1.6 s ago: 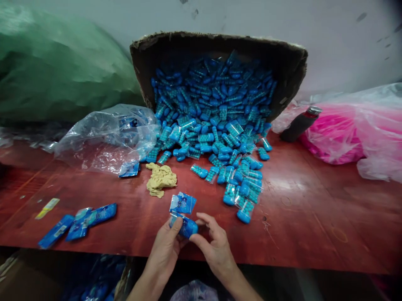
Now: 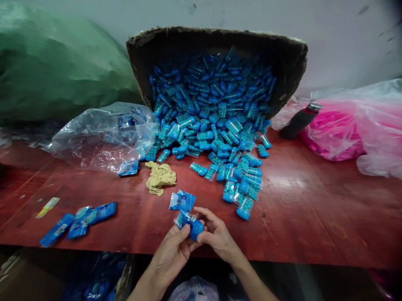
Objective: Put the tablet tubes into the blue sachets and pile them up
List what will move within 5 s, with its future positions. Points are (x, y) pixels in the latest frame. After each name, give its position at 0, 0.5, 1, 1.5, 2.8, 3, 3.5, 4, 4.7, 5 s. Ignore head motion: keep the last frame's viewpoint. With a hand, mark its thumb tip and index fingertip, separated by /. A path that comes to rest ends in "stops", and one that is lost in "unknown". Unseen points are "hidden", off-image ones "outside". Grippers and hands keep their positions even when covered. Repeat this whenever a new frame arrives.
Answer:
tablet tube in blue sachet: (189, 225) (187, 220) (188, 220) (186, 225) (114, 213) stops
blue printed sachet: hidden hidden hidden hidden (178, 200) (179, 201) (179, 202) (179, 207) (186, 209) (188, 211)
left hand: (192, 224)/(196, 217) (188, 217)/(197, 224) (181, 210)/(185, 216) (188, 219)/(190, 219) (154, 216)/(149, 206) (172, 211)/(170, 205) (172, 207)/(172, 204) (180, 213)/(179, 209) (188, 205)/(188, 210) (191, 207)/(191, 211)
right hand: (194, 240)/(193, 210) (196, 223)/(195, 213) (196, 222)/(196, 216) (192, 235)/(195, 211) (185, 202)/(184, 198) (187, 201)/(186, 202) (185, 202)/(187, 199) (188, 209)/(184, 208) (192, 206)/(191, 213) (193, 207)/(191, 215)

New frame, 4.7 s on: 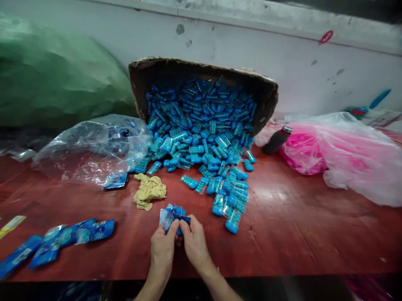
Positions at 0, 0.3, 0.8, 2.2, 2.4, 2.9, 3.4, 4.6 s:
blue-capped tablet tube: (189, 181) (189, 181) (188, 181) (196, 210) (196, 210) (196, 210) (196, 219) (190, 243)
blue printed sachet: (177, 223) (178, 226) (173, 230) (178, 237) (175, 241) (173, 237) (173, 231) (176, 237)
left hand: (179, 219)/(178, 225) (181, 222)/(181, 226) (176, 224)/(173, 234) (176, 232)/(174, 231) (170, 228)/(170, 238) (175, 228)/(176, 236) (169, 225)/(172, 236) (171, 227)/(172, 232)
right hand: (182, 220)/(181, 228) (184, 222)/(182, 230) (185, 189)/(187, 182) (185, 232)/(184, 211) (184, 236)/(185, 213) (186, 227)/(184, 212) (194, 227)/(190, 214) (189, 249)/(183, 234)

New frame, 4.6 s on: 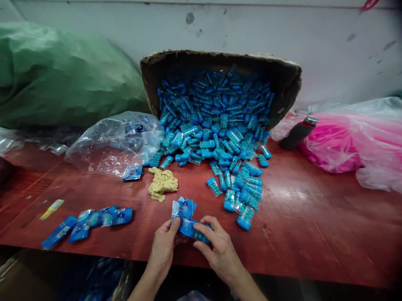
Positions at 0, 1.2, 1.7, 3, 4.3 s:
blue-capped tablet tube: (200, 234) (195, 232) (194, 231) (192, 232) (111, 224)
blue printed sachet: (187, 227) (192, 227) (191, 226) (189, 228) (110, 221)
left hand: (182, 219)/(184, 223) (193, 226)/(199, 223) (195, 227)/(201, 226) (194, 226)/(202, 223) (105, 227)/(123, 210)
right hand: (199, 240)/(193, 226) (196, 254)/(194, 215) (195, 255)/(194, 214) (193, 250)/(198, 213) (178, 205)/(177, 190)

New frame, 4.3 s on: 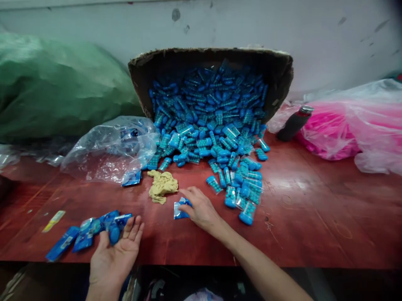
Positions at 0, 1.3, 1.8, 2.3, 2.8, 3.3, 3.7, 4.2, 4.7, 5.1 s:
blue-capped tablet tube: (113, 232) (111, 245) stops
blue printed sachet: (112, 228) (109, 247) stops
blue-capped tablet tube: (214, 184) (214, 184) (214, 184) (214, 184) (214, 184) (214, 184) (214, 184) (214, 184) (212, 183) (211, 201)
blue printed sachet: (182, 209) (181, 213) (187, 218) (190, 214) (190, 215) (191, 216) (192, 218) (190, 220) (187, 218) (190, 220)
left hand: (108, 234)/(124, 217) (183, 218)/(183, 215) (191, 217)/(191, 216) unknown
right hand: (179, 207)/(177, 191) (191, 215)/(187, 216) (192, 215)/(194, 223) (193, 214)/(196, 219) (195, 210)/(198, 217) (196, 209)/(200, 218) (194, 212)/(198, 218) (195, 212)/(198, 220) (209, 190)/(210, 186) (201, 212)/(202, 195)

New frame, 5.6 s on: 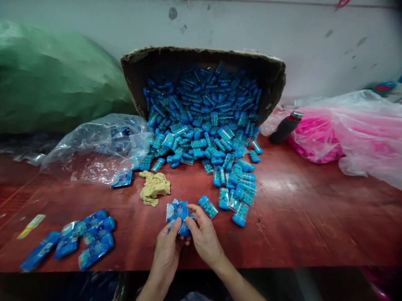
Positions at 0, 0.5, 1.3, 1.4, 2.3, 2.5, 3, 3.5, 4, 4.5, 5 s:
blue-capped tablet tube: (208, 207) (208, 207) (203, 217) (203, 216) (201, 223) (197, 230) (191, 234) (190, 227) stops
left hand: (183, 219)/(185, 223) (185, 223)/(186, 231) (180, 221)/(182, 231) (180, 221)/(181, 231) (176, 222)/(178, 232) (178, 222)/(180, 227) (184, 222)/(183, 222) (185, 218)/(187, 219) (189, 221)/(192, 219) (191, 228)/(197, 223) (193, 224)/(197, 224)
right hand: (188, 218)/(186, 207) (192, 214)/(189, 210) (208, 214)/(209, 202) (208, 216)/(210, 203) (205, 234)/(209, 216) (201, 241)/(206, 226) (197, 244)/(197, 232) (199, 231)/(198, 225) (197, 236)/(196, 228) (195, 244)/(193, 215) (198, 234)/(192, 218)

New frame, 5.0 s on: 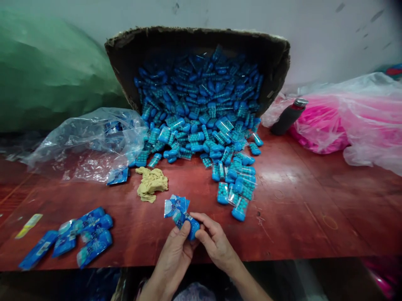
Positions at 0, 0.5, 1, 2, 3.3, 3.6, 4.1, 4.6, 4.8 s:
blue-capped tablet tube: (187, 223) (180, 221) (115, 213) stops
blue printed sachet: (185, 222) (177, 220) (115, 214) stops
blue printed sachet: hidden hidden (171, 210) (174, 205) (179, 211) (184, 210) (183, 214) (182, 216) (183, 217)
left hand: (190, 221)/(195, 220) (182, 219)/(187, 218) (114, 228)/(122, 218) (164, 220)/(164, 217) (183, 211)/(182, 208) (187, 210)/(186, 208) (185, 212)/(184, 209) stops
right hand: (196, 230)/(189, 214) (191, 227)/(188, 210) (155, 192)/(160, 183) (179, 205)/(178, 204) (182, 210)/(185, 212) (188, 208)/(191, 215) (188, 209)/(190, 217) (186, 212)/(191, 219) (189, 211)/(191, 218)

